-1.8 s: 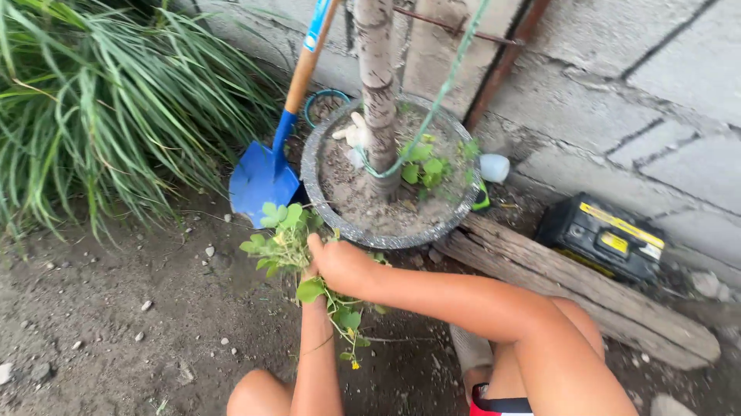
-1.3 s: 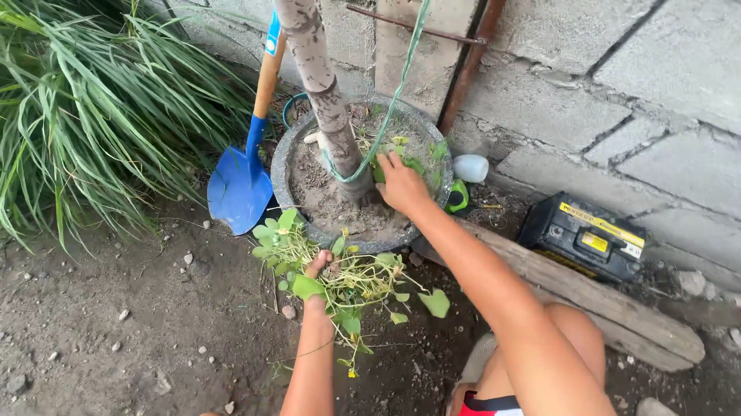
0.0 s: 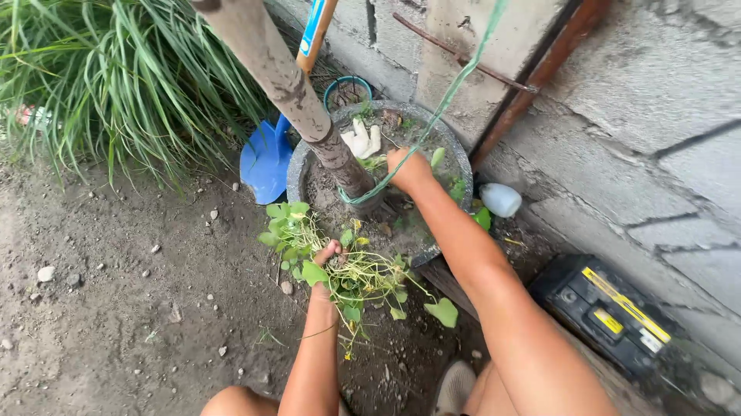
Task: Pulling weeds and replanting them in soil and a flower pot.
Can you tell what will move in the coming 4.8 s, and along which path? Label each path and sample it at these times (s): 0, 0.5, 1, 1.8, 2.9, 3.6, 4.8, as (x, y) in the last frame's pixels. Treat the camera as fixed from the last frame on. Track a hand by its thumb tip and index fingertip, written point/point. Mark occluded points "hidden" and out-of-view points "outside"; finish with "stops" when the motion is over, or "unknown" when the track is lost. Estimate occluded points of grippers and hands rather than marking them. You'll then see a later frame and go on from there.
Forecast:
bunch of broad-leaved weeds: (333, 263) (315, 274) (297, 332) (312, 302) (333, 277) (330, 270) (277, 252)
left hand: (332, 244)/(335, 249) (314, 267)/(332, 264) (291, 338)/(312, 329) (289, 303)/(297, 297) (322, 274)/(327, 271) (318, 264)/(323, 262) (295, 262)/(303, 252)
right hand: (396, 167)/(397, 165) (366, 267)/(363, 265) (309, 382)/(312, 342) (404, 244)/(397, 220) (418, 189)/(427, 178) (389, 204)/(394, 199) (286, 282)/(291, 253)

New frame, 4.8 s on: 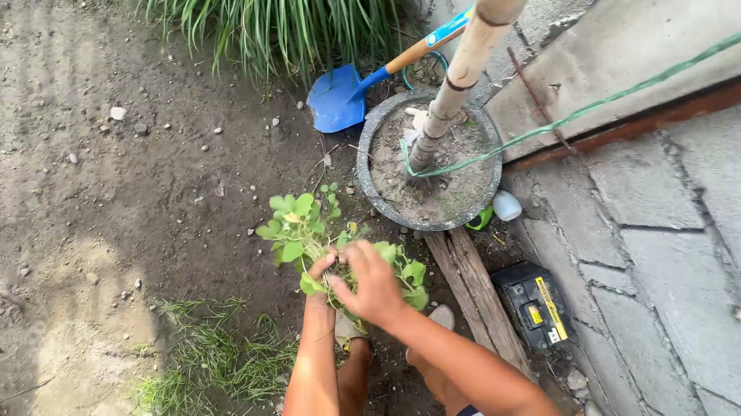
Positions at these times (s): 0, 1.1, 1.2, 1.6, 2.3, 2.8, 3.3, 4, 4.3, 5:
bunch of broad-leaved weeds: (324, 247) (319, 256) (323, 252) (342, 259) (335, 267) (294, 326) outside outside outside outside
left hand: (330, 257)/(335, 250) (329, 258)/(334, 242) (333, 257)/(339, 245) (337, 251)/(339, 249) (329, 263)/(334, 260) (271, 368)/(270, 345) outside outside outside outside
right hand: (341, 271)/(347, 249) (351, 259)/(360, 261) (351, 275)/(354, 275) (414, 215)/(425, 203) (417, 210)/(418, 210) outside/(253, 411) outside outside outside outside

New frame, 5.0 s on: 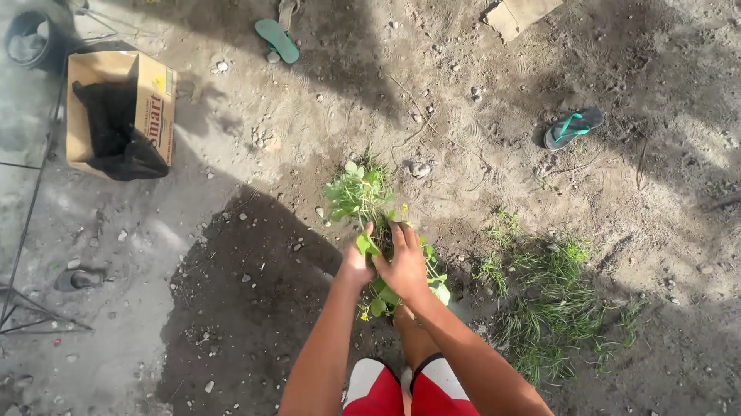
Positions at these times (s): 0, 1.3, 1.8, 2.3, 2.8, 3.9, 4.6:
bunch of broad-leaved weeds: (373, 222) (404, 156) (404, 156) (404, 156) (404, 156) (404, 156) hidden
bunch of thin grass: hidden hidden (515, 354) (515, 354) (515, 354) (515, 354) (530, 337)
left hand: (368, 226)/(378, 230) (411, 193)/(413, 204) (398, 316)/(411, 314) (409, 361)/(416, 359) (476, 368)/(479, 367) (522, 338)/(522, 337) (530, 326)/(525, 329)
right hand: (376, 253)/(394, 219) (390, 202)/(402, 200) (378, 373)/(372, 377) outside outside (520, 344)/(523, 349) (531, 339)/(531, 341)

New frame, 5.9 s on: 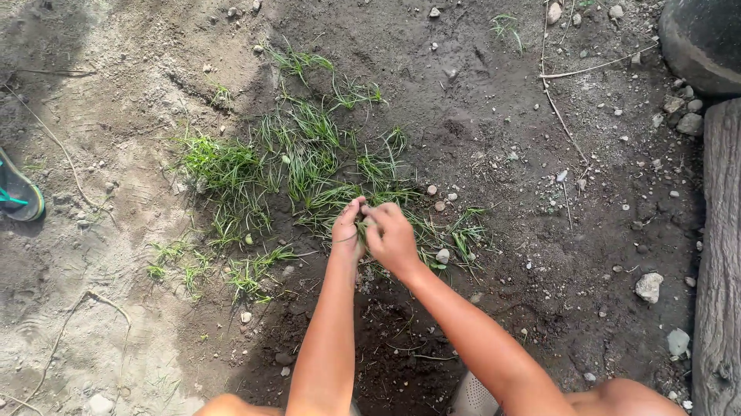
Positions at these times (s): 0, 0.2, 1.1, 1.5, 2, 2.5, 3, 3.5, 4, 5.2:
bunch of thin grass: (368, 237) (357, 245) (355, 255) (361, 215) (350, 239) (349, 232) (354, 224) (356, 226) (334, 244) (353, 248)
left hand: (354, 201)/(362, 200) (336, 208)/(344, 210) (334, 227)/(340, 229) (326, 199)/(344, 197) (320, 201)/(335, 203) (326, 182)/(341, 185) (334, 188)/(348, 189) (335, 190)/(347, 190) (307, 211)/(319, 210) (336, 222)/(351, 223)
right hand: (369, 223)/(368, 214) (382, 192)/(385, 185) (357, 180)/(359, 178) (344, 219)/(344, 212) (396, 192)/(393, 182) (389, 193)/(392, 192) (358, 203)/(361, 201) (430, 199)/(429, 192) (366, 227)/(366, 219) (360, 231)/(363, 222)

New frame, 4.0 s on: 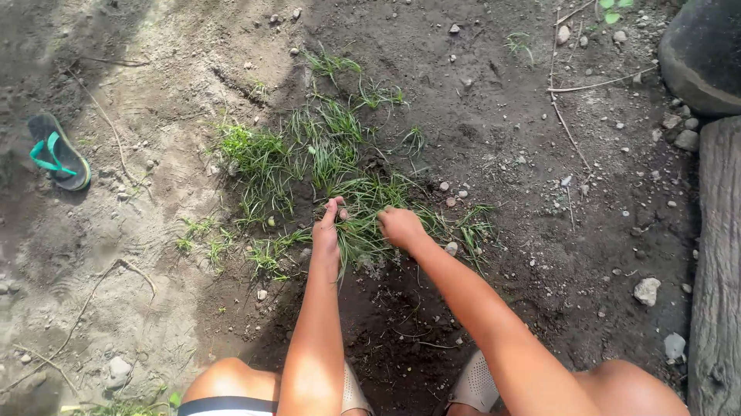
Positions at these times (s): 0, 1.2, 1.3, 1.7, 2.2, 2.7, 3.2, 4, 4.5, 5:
bunch of thin grass: (353, 236) (368, 241) (369, 234) (350, 242) (347, 254) (371, 234) (378, 238) (391, 236) (383, 238) (388, 250)
left hand: (331, 200)/(342, 201) (356, 213)/(370, 216) (357, 211)/(373, 210) (325, 206)/(335, 207) (330, 219)/(338, 220) (363, 202)/(369, 200) (365, 203)/(370, 203) (378, 199)/(388, 196) (374, 198)/(376, 196) (380, 213)/(384, 212)
right hand: (383, 222)/(384, 215) (378, 224)/(381, 216) (369, 235)/(369, 219) (366, 204)/(364, 193) (384, 207)/(387, 204) (377, 232)/(377, 217) (413, 218)/(416, 211) (384, 230)/(384, 220) (426, 217)/(436, 210) (418, 220)/(424, 220)

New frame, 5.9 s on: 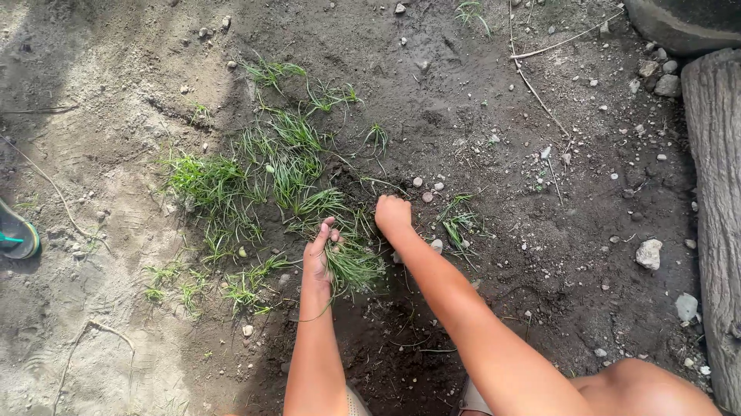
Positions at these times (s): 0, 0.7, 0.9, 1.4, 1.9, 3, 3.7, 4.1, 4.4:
bunch of thin grass: (350, 262) (395, 238) (403, 237) (405, 248) (396, 237) (412, 250) (392, 239) (394, 248) (400, 251)
left hand: (324, 224)/(334, 220) (377, 198)/(381, 194) (386, 194)/(389, 191) (395, 207)/(397, 204) (384, 198)/(394, 195) (400, 208)/(402, 205) (380, 202)/(383, 201) (379, 209)/(382, 206) (387, 213)/(389, 211)
right hand: (382, 206)/(386, 205) (411, 196)/(420, 190) (446, 194)/(458, 184) (448, 196)/(451, 194) (400, 218)/(400, 215) (444, 225)/(445, 223) (420, 216)/(423, 209) (456, 218)/(460, 216) (451, 221)/(455, 220)

